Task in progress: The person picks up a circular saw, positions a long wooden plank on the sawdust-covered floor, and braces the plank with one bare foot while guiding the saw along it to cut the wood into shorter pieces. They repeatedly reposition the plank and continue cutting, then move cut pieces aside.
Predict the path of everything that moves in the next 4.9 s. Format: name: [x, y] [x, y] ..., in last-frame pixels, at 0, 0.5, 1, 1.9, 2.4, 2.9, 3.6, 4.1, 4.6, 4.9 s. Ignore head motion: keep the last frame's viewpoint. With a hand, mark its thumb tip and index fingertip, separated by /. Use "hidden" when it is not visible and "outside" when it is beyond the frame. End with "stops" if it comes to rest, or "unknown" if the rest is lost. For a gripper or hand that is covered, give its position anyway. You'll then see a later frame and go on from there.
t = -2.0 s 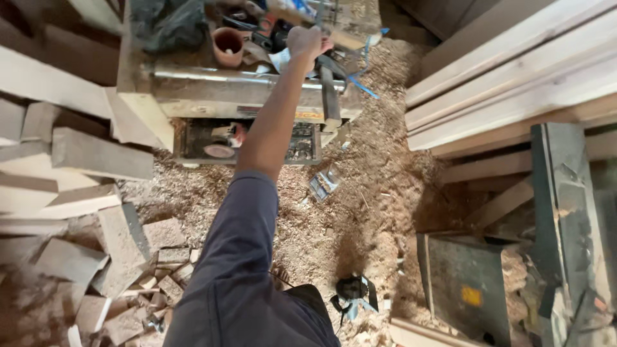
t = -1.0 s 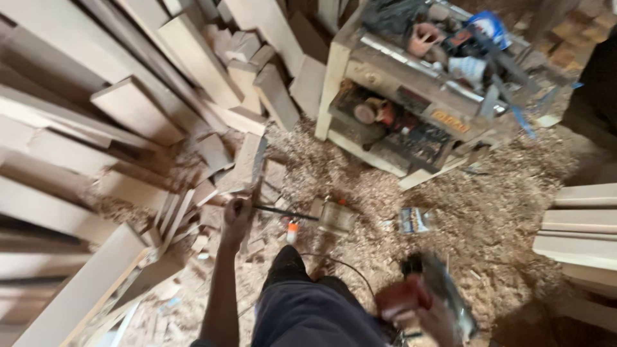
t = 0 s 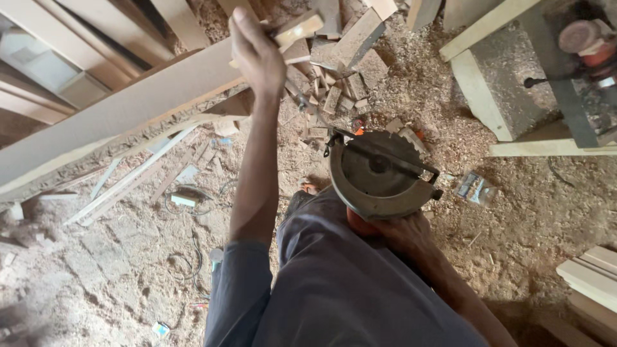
red circular saw: [381, 181] [371, 176] [369, 162] [379, 154] [390, 145] [426, 127] [439, 113] [452, 105] [454, 92] [500, 44]
wooden saw guide with metal rod: [280, 40] [283, 38] [334, 53] [353, 67] [375, 67] [418, 50] [425, 49] [433, 34] [368, 10] outside
left hand: [241, 18]/[264, 24] [256, 11]/[271, 24] [335, 22]/[332, 31] [361, 53]/[360, 52] [385, 54]/[378, 47] [384, 84]/[386, 69] [394, 110]/[386, 117] [417, 52]/[412, 76] unknown
right hand: [380, 225]/[362, 209] [369, 221]/[350, 203] [366, 207]/[343, 189] [373, 200]/[356, 177] [389, 187]/[373, 164] [429, 156]/[421, 130] [440, 140]/[430, 114] [456, 135]/[450, 110] [472, 126]/[472, 92] [524, 88]/[535, 91]

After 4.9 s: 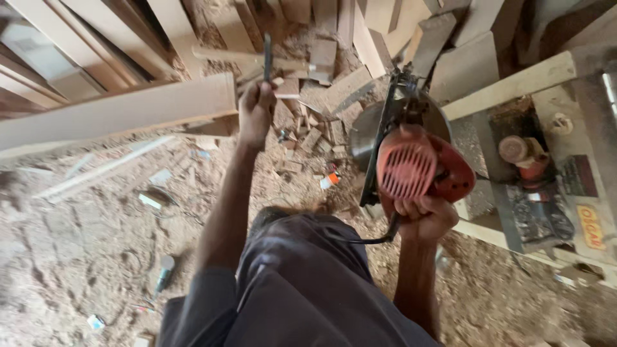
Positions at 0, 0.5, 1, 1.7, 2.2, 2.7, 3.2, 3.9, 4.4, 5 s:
red circular saw: [410, 152] [367, 151] [371, 129] [388, 91] [374, 108] [374, 119] [366, 120] [354, 126] [348, 122] [371, 119]
wooden saw guide with metal rod: [266, 64] [231, 34] [244, 5] [297, 8] outside [152, 62] [179, 93] [172, 67] [96, 18] outside
left hand: [268, 82]/[278, 87] [243, 65]/[252, 63] [261, 49]/[272, 52] [360, 3]/[341, 26] outside [248, 8]/outside [270, 34]/[295, 20] [251, 28]/[283, 26] [164, 9]/[210, 22] [285, 45]/[292, 32]
right hand: [423, 198]/[431, 204] [384, 197]/[387, 197] [366, 191]/[394, 156] [371, 146]/[398, 117] [391, 161]/[396, 137] [397, 170]/[394, 157] [390, 181]/[385, 169] [363, 195]/[362, 166] [350, 189]/[354, 179] [351, 173]/[360, 148]

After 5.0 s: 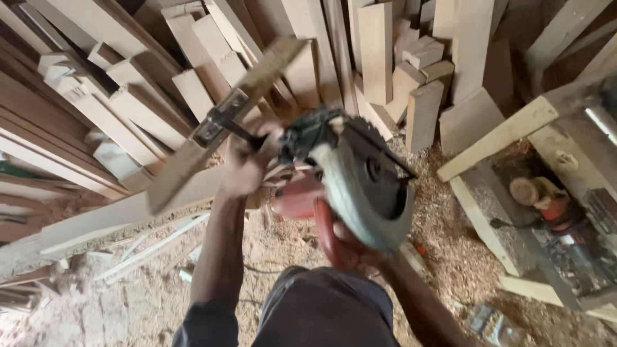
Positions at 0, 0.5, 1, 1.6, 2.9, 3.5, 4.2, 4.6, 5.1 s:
red circular saw: [345, 185] [360, 189] [365, 188] [379, 195] [367, 238] [367, 241] [364, 243] stops
wooden saw guide with metal rod: [222, 118] [247, 163] [249, 126] [233, 141] [331, 135] [356, 140] [372, 159] [360, 160] [336, 158]
left hand: [276, 142]/[281, 132] [293, 141]/[297, 131] [299, 135]/[302, 128] [291, 134]/[300, 133] [328, 146]/[342, 148] [354, 143]/[367, 145] [370, 163]/[381, 170] [358, 165]/[368, 174] [343, 165]/[350, 173]
right hand: [337, 231]/[338, 209] [343, 227]/[344, 205] [356, 221]/[357, 198] [373, 196]/[378, 167] [370, 279]/[354, 253] [364, 288]/[350, 260] [363, 286]/[351, 262] [365, 284]/[352, 262] [362, 278]/[349, 259]

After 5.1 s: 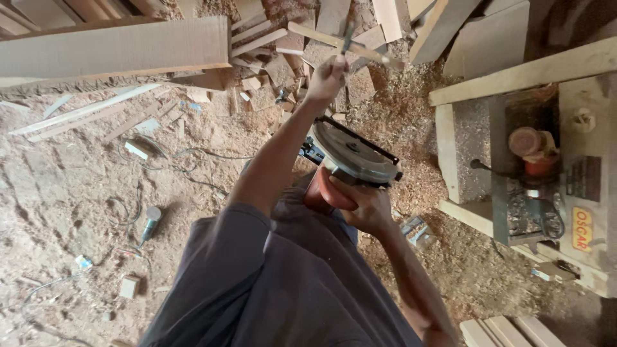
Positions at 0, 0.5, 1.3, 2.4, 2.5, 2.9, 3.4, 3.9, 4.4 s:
red circular saw: [349, 162] [351, 159] [351, 158] [348, 162] [351, 160] [387, 143] [419, 126] [403, 86] [331, 115]
wooden saw guide with metal rod: [345, 44] [366, 47] [365, 53] [361, 84] [371, 78] [574, 14] outside outside hidden
left hand: [351, 57]/[357, 71] [362, 54]/[364, 71] [371, 72]/[376, 70] [366, 96]/[364, 105] [374, 89]/[371, 98] [507, 32]/[527, 4] outside outside unknown
right hand: [341, 199]/[333, 178] [336, 197]/[330, 176] [347, 189]/[345, 168] [355, 190]/[355, 163] [358, 189]/[361, 164] [375, 188]/[389, 162] [397, 171]/[421, 135] [384, 170]/[424, 131] [357, 210]/[360, 148]

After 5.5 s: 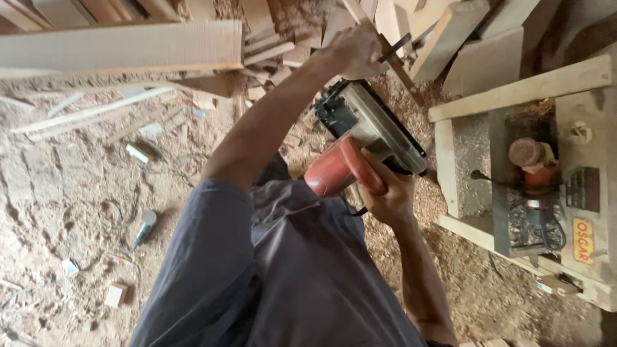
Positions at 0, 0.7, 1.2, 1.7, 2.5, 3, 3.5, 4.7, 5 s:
red circular saw: [364, 143] [359, 128] [320, 79] [311, 46] [431, 1] outside outside [364, 14] [363, 12]
wooden saw guide with metal rod: [389, 52] [369, 82] [311, 23] outside outside outside outside outside outside
left hand: [381, 66]/[373, 63] [340, 78]/[332, 89] [223, 77]/[235, 83] [210, 64]/[223, 71] [280, 43]/[279, 53] [322, 64]/[330, 70] [322, 85]/[326, 90] [313, 97]/[318, 98] [315, 96]/[320, 101]
right hand: [363, 175]/[367, 152] [353, 158]/[351, 131] [315, 119]/[306, 88] [319, 80]/[300, 55] [437, 19]/outside [400, 9]/outside [383, 14]/outside [386, 37]/[366, 27] [385, 35]/[369, 26]

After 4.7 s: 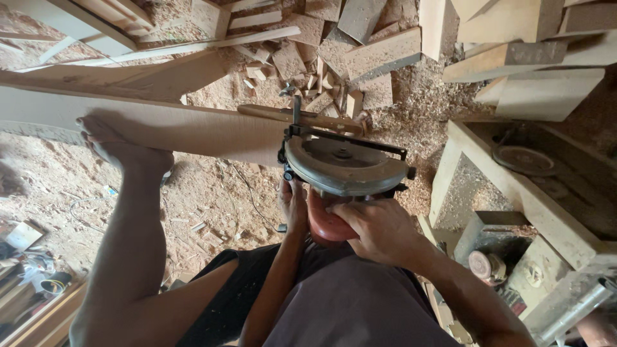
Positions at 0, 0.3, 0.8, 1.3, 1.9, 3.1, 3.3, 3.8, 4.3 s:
red circular saw: [342, 175] [341, 174] [341, 171] [339, 171] [330, 169] [387, 191] [390, 191] [390, 185] [386, 190]
wooden saw guide with metal rod: [298, 118] [297, 117] [293, 117] [288, 115] [282, 118] [359, 128] [363, 127] [364, 125] [358, 129]
left hand: [295, 180]/[301, 177] [297, 176]/[302, 178] [299, 169]/[307, 176] [297, 167]/[307, 173] [293, 162]/[302, 169] [343, 160]/[340, 154] [344, 157]/[347, 154] [343, 159]/[346, 152] [353, 154]/[339, 159]
right hand: [351, 232]/[335, 210] [350, 230]/[339, 208] [347, 217]/[336, 199] [348, 214]/[336, 196] [347, 207]/[338, 192] [391, 228]/[387, 210] [394, 226]/[390, 208] [395, 224]/[394, 202] [390, 229]/[388, 209]

